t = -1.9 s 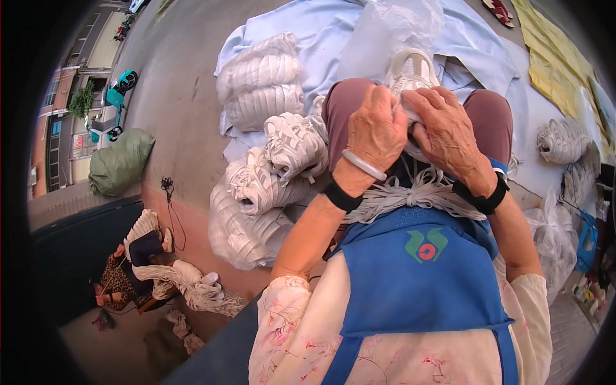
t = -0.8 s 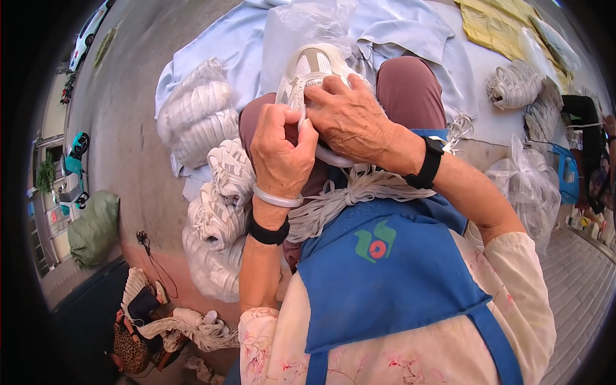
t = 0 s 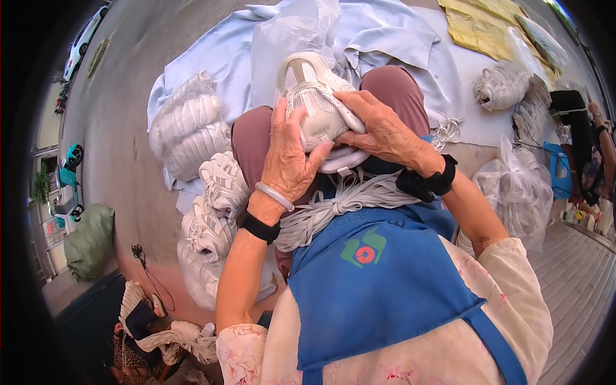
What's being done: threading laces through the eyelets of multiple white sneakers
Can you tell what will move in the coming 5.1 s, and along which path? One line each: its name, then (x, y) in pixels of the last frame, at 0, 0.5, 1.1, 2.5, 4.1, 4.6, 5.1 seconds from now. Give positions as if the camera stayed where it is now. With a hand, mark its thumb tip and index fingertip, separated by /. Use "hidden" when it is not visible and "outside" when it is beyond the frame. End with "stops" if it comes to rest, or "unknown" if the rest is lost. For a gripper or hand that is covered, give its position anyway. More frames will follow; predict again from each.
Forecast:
white flat shoelace: hidden hidden hidden (415, 148) (504, 165) (447, 137) (338, 103)
left hand: (318, 139)/(299, 103) (315, 156)/(320, 118) (315, 161)/(314, 119) (325, 202)/(324, 199) (386, 199)/(387, 210) (106, 173)/(107, 179) (102, 236)/(104, 230)
right hand: (339, 137)/(335, 94) (360, 134)/(343, 96) (340, 143)/(335, 103) (419, 171)/(416, 164) unknown

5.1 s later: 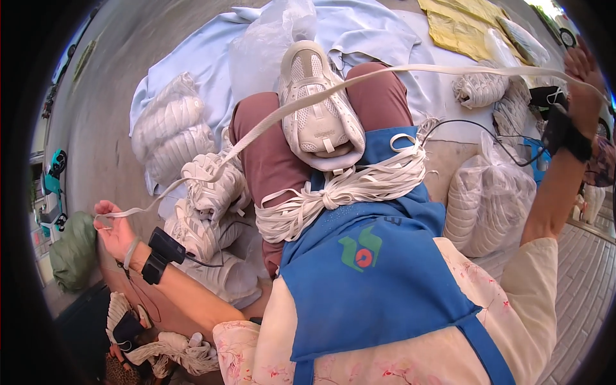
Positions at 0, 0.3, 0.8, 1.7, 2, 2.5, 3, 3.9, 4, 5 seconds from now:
white flat shoelace: (332, 89) (312, 85) (321, 90) (319, 87) (323, 92) (320, 89) (315, 92) (320, 93) (319, 93) (316, 97)
left hand: (95, 226)/(97, 221) (263, 143)/(255, 108) (318, 157)/(310, 113) (307, 158)/(292, 111) (329, 170)/(314, 115) (277, 144)/(267, 120) (261, 170)/(261, 158) (295, 140)/(291, 136) (296, 141)/(291, 140) (296, 136)/(295, 141)
right hand: (558, 34)/(544, 15) (337, 122)/(351, 102) (353, 157)/(354, 117) (389, 120)/(388, 115) (409, 129)/(408, 127) (379, 115)/(374, 100) (409, 115)/(408, 113) (409, 118)/(408, 113) (407, 119)/(405, 113) (375, 125)/(377, 121)

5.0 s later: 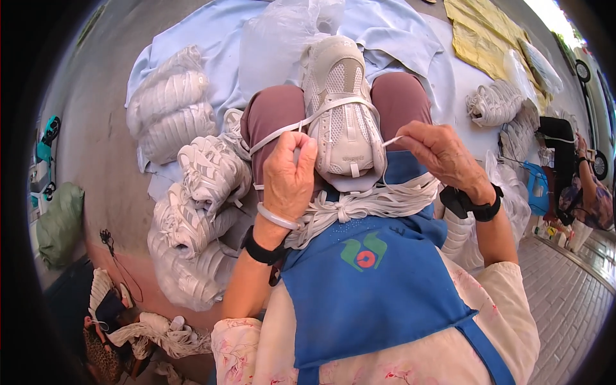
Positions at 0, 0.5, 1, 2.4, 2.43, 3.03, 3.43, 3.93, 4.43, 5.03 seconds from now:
left hand: (312, 142)/(308, 146) (310, 116)/(315, 100) (312, 121)/(316, 105) (335, 125)/(328, 123) (335, 124)/(327, 124) (334, 109)/(324, 108) (338, 109)/(328, 108) (335, 108)/(324, 108) (334, 113)/(321, 115) (334, 117)/(320, 117)
right hand: (402, 143)/(402, 138) (442, 66)/(426, 68) (382, 116)/(376, 104) (376, 116)/(378, 112) (374, 115)/(376, 111) (368, 107)/(370, 114) (369, 107)/(370, 116) (367, 107)/(368, 109) (365, 110)/(371, 114) (356, 110)/(359, 104)

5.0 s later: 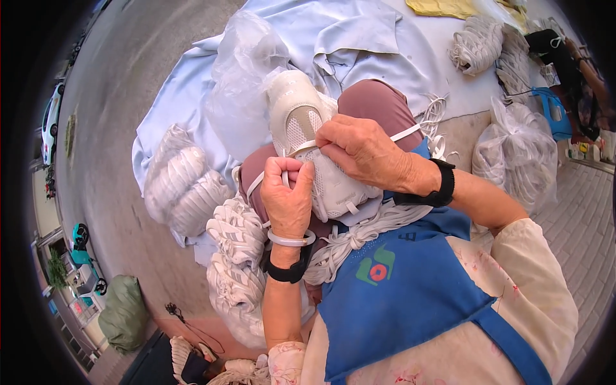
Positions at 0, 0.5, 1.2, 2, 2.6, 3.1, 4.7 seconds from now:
white mesh sneaker: (314, 146) (318, 142) (309, 136) (309, 136) (309, 136) (316, 145) (330, 174)
white flat shoelace: (304, 146) (314, 139) (384, 137) (292, 156) (294, 156) (304, 236) hidden
left hand: (311, 163)/(299, 168) (311, 157)/(304, 151) (276, 183)/(273, 180) (280, 198)/(289, 187) (314, 204)/(291, 186) (341, 192)/(298, 171) (379, 135)/(360, 55)
right hand: (327, 148)/(326, 142) (333, 149)/(328, 137) (308, 177)/(304, 168) (299, 195)/(293, 193) (326, 159)/(317, 168) (321, 150)/(301, 173) unknown

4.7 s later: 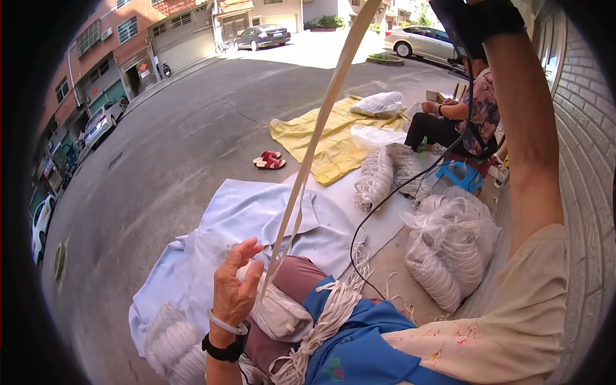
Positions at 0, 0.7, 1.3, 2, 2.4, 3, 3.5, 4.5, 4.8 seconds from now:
white flat shoelace: (306, 168) (232, 186) (242, 291) (242, 308) (252, 301) (260, 296) stops
left hand: (260, 262)/(253, 240) (185, 171)/(199, 122) (200, 226)/(216, 215) (131, 270)/(144, 249) unknown

